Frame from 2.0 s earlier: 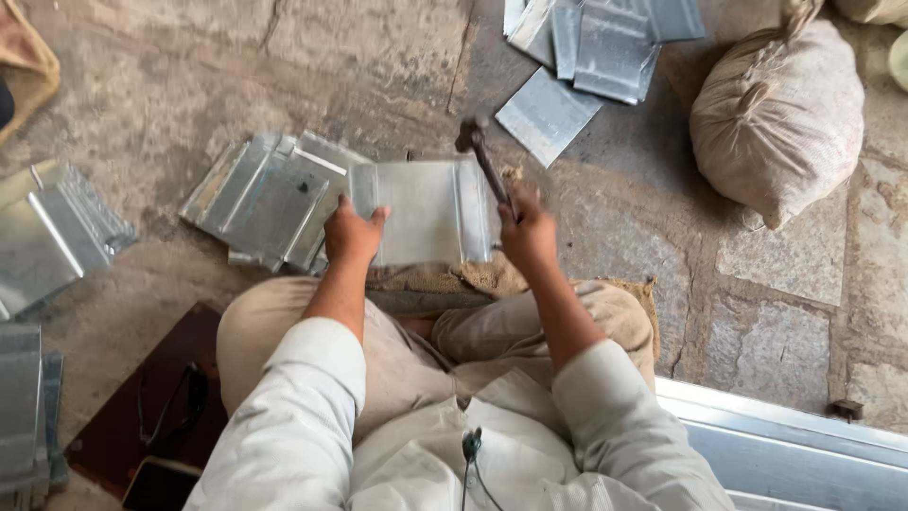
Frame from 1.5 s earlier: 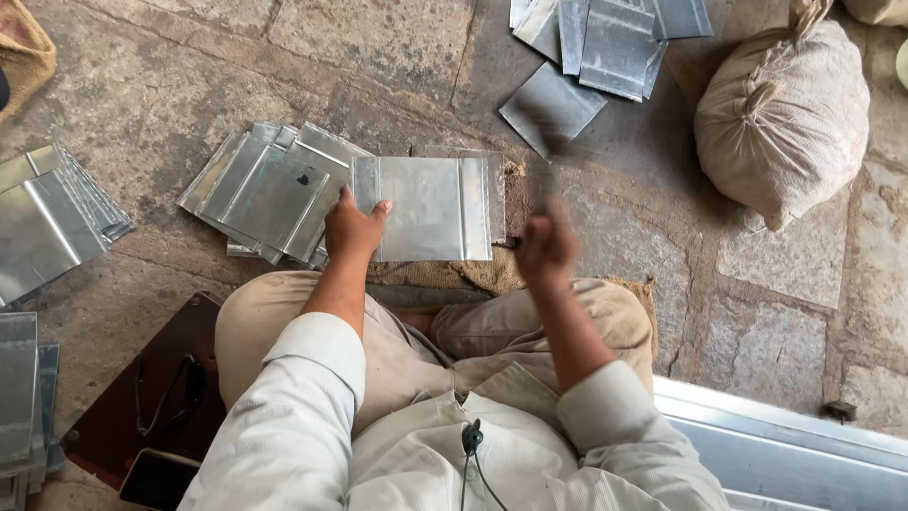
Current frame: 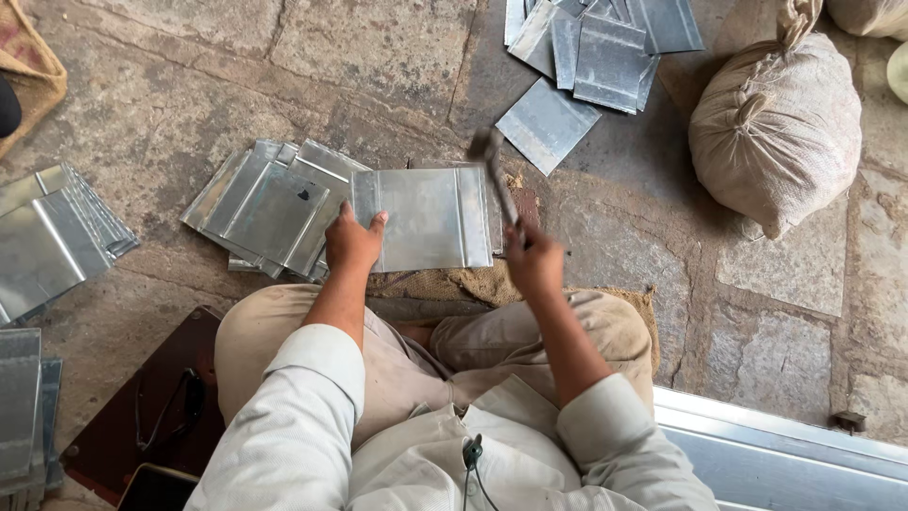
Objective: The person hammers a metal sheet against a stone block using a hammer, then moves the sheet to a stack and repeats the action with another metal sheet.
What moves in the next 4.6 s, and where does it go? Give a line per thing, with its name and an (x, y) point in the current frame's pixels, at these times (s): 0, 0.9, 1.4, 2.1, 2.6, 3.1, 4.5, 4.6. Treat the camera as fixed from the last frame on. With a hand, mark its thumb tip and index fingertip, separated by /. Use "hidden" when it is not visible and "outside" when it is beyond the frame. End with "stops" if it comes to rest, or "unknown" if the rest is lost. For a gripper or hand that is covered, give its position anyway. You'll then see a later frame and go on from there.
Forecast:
metal hammer: (498, 179) (684, 86) (508, 162) (543, 146) (483, 224) (790, 224) (778, 241) (529, 219)
right hand: (512, 226)/(515, 220) (627, 196)/(612, 190) (526, 225)/(527, 221) (545, 221)/(548, 215) (514, 252)/(514, 249) (612, 251)/(602, 230) (611, 258)/(610, 234) (526, 262)/(526, 249)

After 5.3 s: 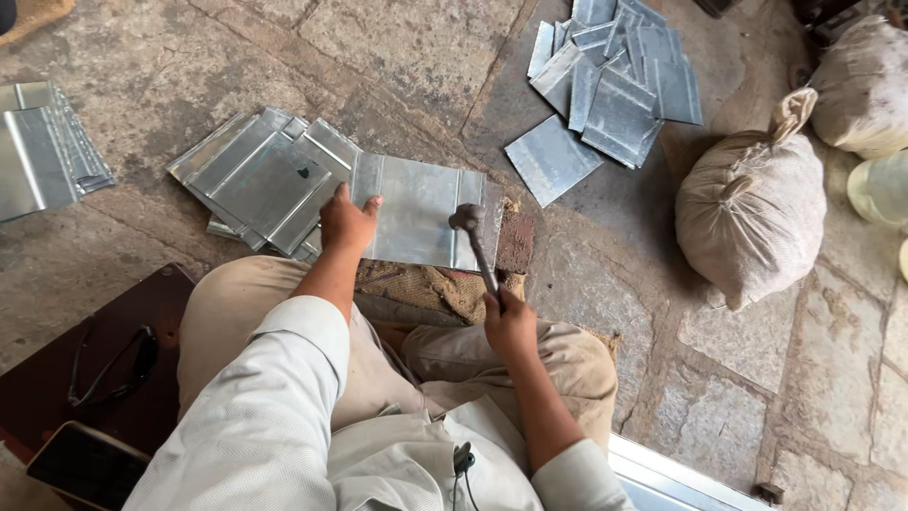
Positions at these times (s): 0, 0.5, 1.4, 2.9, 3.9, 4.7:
metal hammer: (478, 248) (770, 310) (483, 247) (526, 212) (736, 292) (499, 260)
right hand: (503, 290)/(504, 290) (615, 299)/(622, 270) (500, 286)/(507, 275) (535, 276)/(540, 261) (617, 311)/(601, 294) (516, 304)/(509, 306)

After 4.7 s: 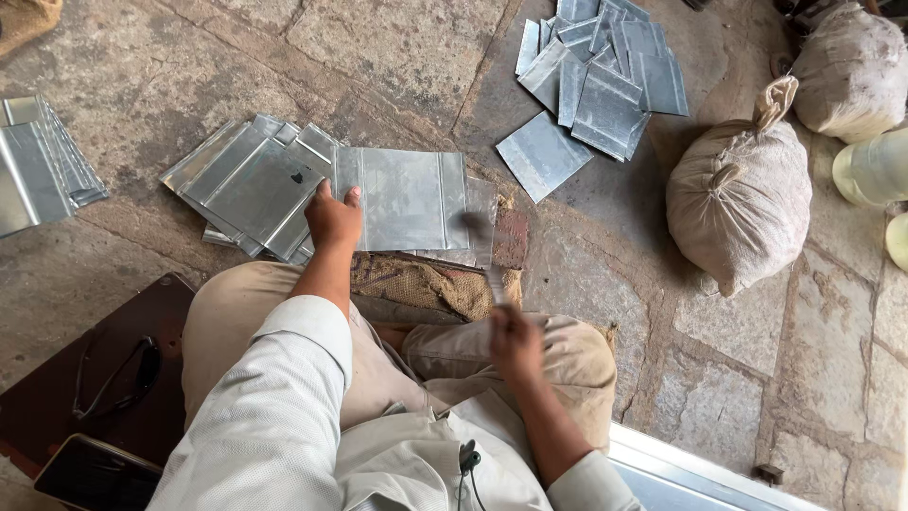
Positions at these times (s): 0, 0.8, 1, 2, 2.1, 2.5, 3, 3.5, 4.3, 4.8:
metal hammer: (487, 258) (471, 265) (536, 234) (659, 216) (741, 252) (492, 218) (498, 263) (495, 265) (534, 247) (526, 219)
ridged galvanized metal sheet: (402, 199) (398, 199) (397, 197) (404, 226) (404, 227) (396, 227) (395, 232) (417, 221) (396, 234) (415, 235)
left hand: (356, 189)/(327, 182) (350, 187)/(323, 187) (354, 191)/(322, 188) (366, 202)/(338, 205) (367, 202)/(338, 202) (357, 207)/(327, 207) (349, 202)/(342, 205) (346, 218)/(372, 205) (359, 233)/(326, 179) (385, 225)/(342, 184)
right hand: (505, 301)/(499, 304) (485, 315)/(490, 310) (535, 306)/(535, 296) (601, 287)/(587, 265) (614, 290)/(602, 259) (490, 264)/(486, 271) (483, 287)/(486, 294) (488, 280)/(480, 286) (514, 285)/(514, 288) (523, 259)/(533, 238)

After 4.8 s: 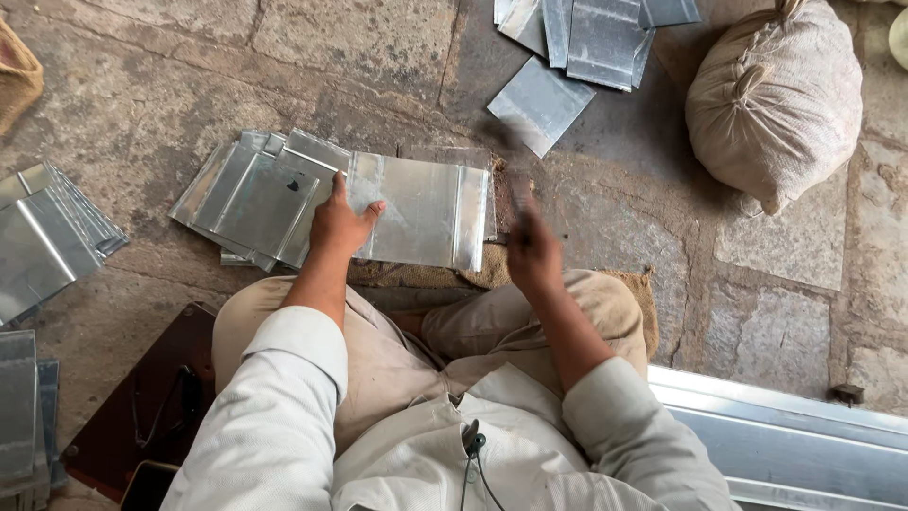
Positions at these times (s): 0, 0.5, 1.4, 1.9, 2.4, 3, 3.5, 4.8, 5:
metal hammer: (516, 173) (626, 130) (492, 176) (559, 154) (732, 72) (671, 72) (520, 140) (492, 152) (633, 69)
left hand: (383, 209)/(335, 176) (381, 205)/(337, 179) (375, 204)/(332, 181) (377, 204)/(335, 181) (374, 202)/(336, 182) (371, 200)/(334, 182) (367, 199)/(335, 182) (359, 195)/(329, 181) (361, 193)/(328, 181)
right hand: (522, 217)/(529, 193) (572, 199)/(569, 189) (509, 222)/(510, 217) (547, 211)/(539, 208) (640, 182)/(622, 162) (621, 173)/(608, 159) (529, 205)/(527, 202) (518, 218)/(523, 201) (605, 190)/(595, 166)

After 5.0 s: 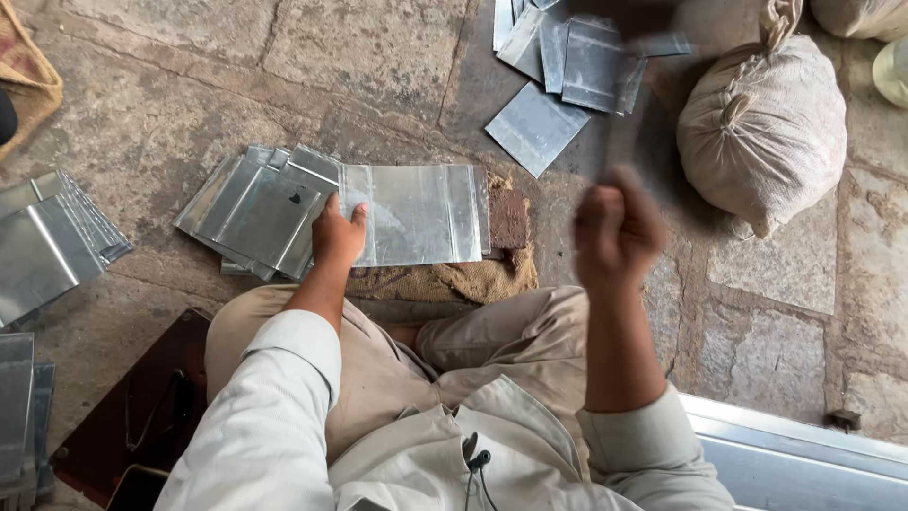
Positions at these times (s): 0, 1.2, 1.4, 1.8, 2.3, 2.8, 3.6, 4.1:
metal hammer: (624, 92) (512, 169) (707, 89) (485, 210) (573, 229) (765, 139) (670, 236) (634, 123)
right hand: (599, 203)/(590, 181) (528, 231)/(524, 231) (639, 215)/(623, 196) (508, 262)/(513, 253) (544, 269)/(538, 257) (634, 245)/(622, 217) (584, 272)/(577, 242) (587, 230)/(576, 223)

